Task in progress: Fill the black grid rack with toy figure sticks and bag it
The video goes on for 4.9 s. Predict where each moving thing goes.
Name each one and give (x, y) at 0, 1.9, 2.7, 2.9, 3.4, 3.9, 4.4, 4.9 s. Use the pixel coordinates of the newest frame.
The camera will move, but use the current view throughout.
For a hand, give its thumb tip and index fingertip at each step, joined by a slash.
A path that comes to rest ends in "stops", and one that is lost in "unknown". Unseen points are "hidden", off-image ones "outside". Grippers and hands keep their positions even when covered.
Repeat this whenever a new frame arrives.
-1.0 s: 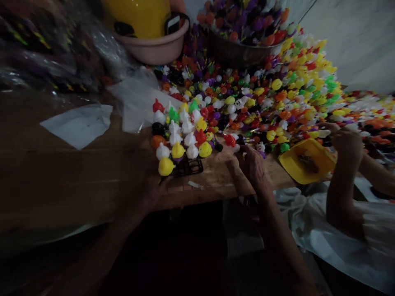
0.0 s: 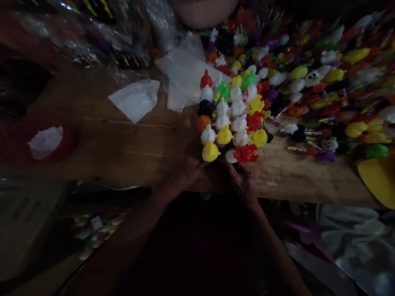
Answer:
red figure stick with white collar: (243, 155) (229, 156) stops
yellow figure stick with red collar: hidden hidden hidden (380, 127) (319, 183) (299, 184) (297, 183) (290, 191)
yellow toy figure head: hidden (255, 204) (256, 178) (261, 179) (274, 184) (261, 180) (261, 183) (261, 187)
left hand: (208, 160)/(209, 155) (270, 206)/(265, 199) (265, 177)/(268, 176) (269, 179)/(276, 180) (304, 186)/(293, 175) (266, 182)/(278, 169) (266, 176)/(289, 159) (285, 197)/(283, 176)
right hand: (226, 161)/(224, 167) (317, 169)/(308, 161) (357, 125)/(374, 121) (369, 123)/(352, 131) (329, 179)/(296, 156) (312, 189)/(308, 168) (282, 188)/(278, 178) (274, 193)/(272, 185)

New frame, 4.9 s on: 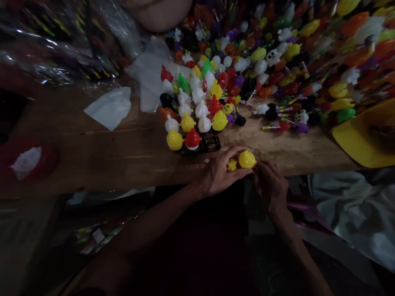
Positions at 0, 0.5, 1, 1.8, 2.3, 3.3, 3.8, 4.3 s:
yellow figure stick with red collar: (248, 160) (219, 137) (208, 139) (194, 138) stops
toy stick with red top: (283, 127) (283, 127) (283, 127) (270, 128) (268, 136) (261, 147) (254, 156) (244, 162)
yellow toy figure head: (232, 165) (178, 172) (185, 171) (228, 152) (218, 150) (247, 146) (232, 156) (236, 159)
left hand: (253, 169)/(251, 151) (193, 164)/(196, 161) (198, 169)/(200, 158) (239, 149)/(234, 141) (228, 147)/(217, 135) (260, 146)/(247, 143) (243, 136)/(236, 154) (245, 144)/(239, 155)
right hand: (250, 170)/(246, 163) (215, 149)/(212, 154) (203, 147)/(204, 150) (266, 135)/(267, 122) (276, 138)/(272, 136) (265, 153)/(257, 149) (257, 163)/(252, 156) (246, 165)/(242, 159)

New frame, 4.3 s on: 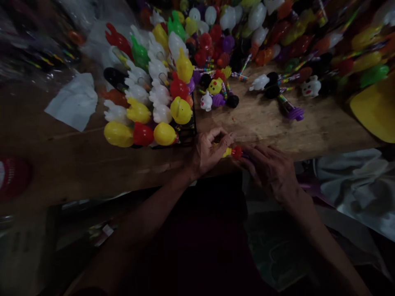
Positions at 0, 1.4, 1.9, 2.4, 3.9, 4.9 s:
toy stick with red top: (238, 153) (239, 167) (241, 166) (239, 157) (199, 139) (193, 137)
yellow toy figure head: (226, 152) hidden (231, 165) (230, 155) (213, 133) (189, 136)
right hand: (239, 158)/(235, 150) (231, 175)/(231, 172) (244, 174)/(243, 163) (237, 162)/(235, 155) (199, 143)/(200, 144) (190, 143)/(194, 150)

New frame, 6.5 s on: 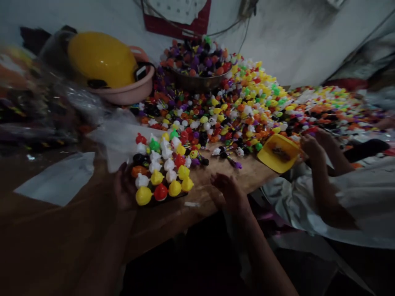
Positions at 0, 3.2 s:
left hand: (120, 168)/(126, 165) (134, 185)/(133, 175)
right hand: (232, 175)/(217, 175) (245, 204)/(233, 210)

